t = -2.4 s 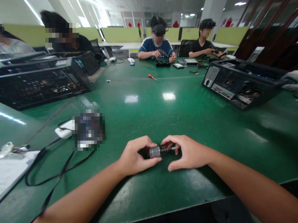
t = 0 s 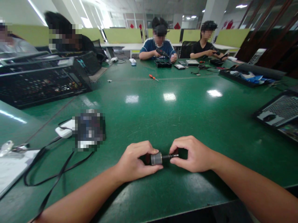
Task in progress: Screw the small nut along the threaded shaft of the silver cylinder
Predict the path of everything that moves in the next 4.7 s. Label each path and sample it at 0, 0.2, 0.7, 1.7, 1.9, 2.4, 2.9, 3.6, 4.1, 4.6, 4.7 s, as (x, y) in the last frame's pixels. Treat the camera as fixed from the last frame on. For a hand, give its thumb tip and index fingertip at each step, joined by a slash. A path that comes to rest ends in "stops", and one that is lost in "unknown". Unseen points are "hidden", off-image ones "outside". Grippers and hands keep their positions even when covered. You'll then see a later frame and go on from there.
silver cylinder with threaded shaft: (157, 159) (157, 159) (157, 158) (156, 158) (156, 157) (148, 150) (144, 94) (154, 98) (157, 98) (166, 150) (165, 160)
small black spring-like nut: (173, 156) (173, 156) (176, 154) (177, 153) (178, 153) (178, 146) (174, 98) (164, 97) (162, 97) (175, 149) (175, 160)
left hand: (162, 167)/(157, 156) (162, 168)/(157, 157) (161, 167)/(157, 156) (160, 166)/(155, 155) (160, 166)/(155, 155) (154, 156)/(147, 151) (149, 96)/(147, 94) (157, 100)/(155, 96) (159, 102)/(157, 97) (170, 157)/(165, 147) (169, 164)/(164, 155)
right hand: (172, 162)/(172, 158) (173, 162)/(173, 158) (175, 160)/(175, 156) (176, 159)/(176, 155) (176, 159)/(177, 154) (177, 152)/(176, 148) (172, 99)/(173, 98) (162, 95)/(163, 95) (162, 93)/(162, 96) (171, 126)/(171, 114) (173, 135)/(170, 123)

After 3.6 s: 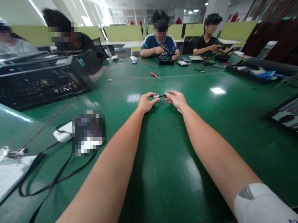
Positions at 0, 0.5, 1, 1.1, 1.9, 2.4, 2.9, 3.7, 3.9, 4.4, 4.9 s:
silver cylinder with threaded shaft: (157, 97) (160, 97) (172, 156) (171, 169) (165, 165) (165, 164) (165, 167) (164, 166) stops
small black spring-like nut: (167, 95) (165, 96) (182, 155) (182, 168) (175, 161) (176, 162) (176, 165) (177, 162) (178, 163) (180, 162) (182, 162)
left hand: (159, 99)/(157, 95) (162, 101)/(159, 96) (177, 164)/(170, 152) (176, 173)/(170, 162) (171, 175)/(161, 163) (171, 174)/(162, 162) (171, 176)/(161, 166) (169, 173)/(162, 165) stops
right hand: (166, 94)/(166, 93) (166, 92)/(165, 94) (177, 129)/(177, 115) (180, 140)/(176, 126) (175, 171)/(172, 162) (174, 169)/(172, 165) (175, 173)/(175, 166) (178, 169)/(178, 165) (178, 169)/(179, 164) (179, 169)/(181, 165) (181, 169)/(182, 164)

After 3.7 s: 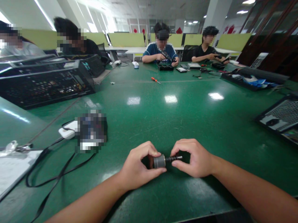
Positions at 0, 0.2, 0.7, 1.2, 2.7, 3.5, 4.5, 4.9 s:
silver cylinder with threaded shaft: (161, 162) (160, 161) (160, 161) (159, 161) (156, 158) (154, 157) (149, 97) (154, 99)
small black spring-like nut: (173, 159) (173, 159) (176, 159) (177, 158) (181, 155) (183, 154) (171, 98) (165, 98)
left hand: (165, 168)/(159, 160) (165, 169)/(158, 160) (165, 168)/(159, 159) (164, 168)/(158, 158) (161, 165)/(156, 156) (159, 164)/(155, 156) (153, 99)/(149, 95) (157, 102)/(155, 98)
right hand: (173, 165)/(174, 161) (173, 164)/(174, 160) (175, 164)/(176, 161) (176, 164)/(177, 160) (180, 162)/(180, 158) (182, 160)/(182, 156) (170, 95)/(171, 94) (165, 97)/(165, 96)

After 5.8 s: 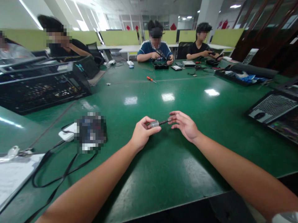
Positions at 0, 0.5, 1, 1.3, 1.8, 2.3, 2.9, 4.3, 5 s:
silver cylinder with threaded shaft: (156, 125) (155, 146) (157, 149) (158, 154) stops
small black spring-like nut: (162, 123) (165, 144) (166, 149) (167, 152) (167, 153) (168, 150) (167, 150) (171, 150) (172, 148)
left hand: (162, 128)/(153, 123) (161, 153)/(152, 146) (162, 156)/(154, 148) (163, 161)/(155, 153) (163, 161)/(155, 154) (165, 161)/(156, 152) (162, 159)/(156, 154) (161, 159)/(155, 154) (160, 158)/(155, 154)
right hand: (175, 113)/(170, 114) (164, 150)/(165, 145) (164, 156)/(166, 154) (165, 159)/(166, 159) (167, 159)/(167, 160) (167, 155)/(166, 152) (166, 156)/(165, 153) (172, 154)/(172, 152) (173, 152)/(173, 150)

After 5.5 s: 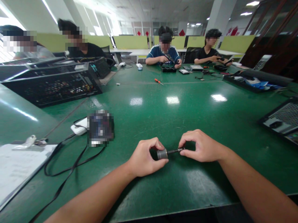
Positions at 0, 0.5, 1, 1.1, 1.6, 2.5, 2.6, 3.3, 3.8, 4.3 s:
silver cylinder with threaded shaft: (163, 154) (163, 154) (163, 153) (163, 153) (163, 153) (151, 107) (150, 101) (157, 102) (160, 101) (163, 130)
small black spring-like nut: (181, 149) (182, 148) (184, 148) (185, 148) (186, 147) (186, 108) (184, 102) (168, 97) (164, 100) (169, 129)
left hand: (166, 159)/(160, 154) (167, 159)/(161, 154) (166, 159)/(161, 153) (166, 159)/(161, 153) (166, 158)/(161, 153) (156, 111)/(151, 107) (155, 105)/(150, 102) (161, 105)/(156, 102) (164, 105)/(159, 102) (168, 135)/(161, 130)
right hand: (181, 153)/(181, 151) (183, 153)/(182, 151) (184, 152)/(183, 151) (184, 152)/(183, 150) (186, 152)/(186, 150) (183, 110)/(184, 107) (182, 103)/(183, 101) (167, 96)/(168, 95) (162, 99)/(163, 98) (176, 113)/(172, 109)

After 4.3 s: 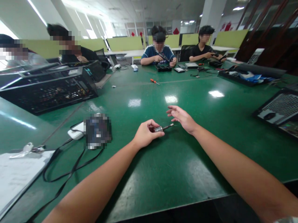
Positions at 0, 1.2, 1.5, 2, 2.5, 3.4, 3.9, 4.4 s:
silver cylinder with threaded shaft: (159, 129) (161, 147) (161, 146) (161, 147) (161, 147) (160, 146) stops
small black spring-like nut: (165, 128) (168, 145) (169, 144) (169, 145) (169, 145) (170, 144) (171, 143) (172, 143)
left hand: (165, 134)/(158, 129) (164, 153)/(161, 146) (164, 152)/(161, 145) (164, 154)/(161, 148) (164, 153)/(161, 148) (163, 152)/(159, 147) stops
right hand: (171, 112)/(168, 108) (167, 149)/(165, 147) (167, 149)/(164, 145) (167, 150)/(166, 146) (169, 149)/(167, 146) (170, 148)/(168, 145) stops

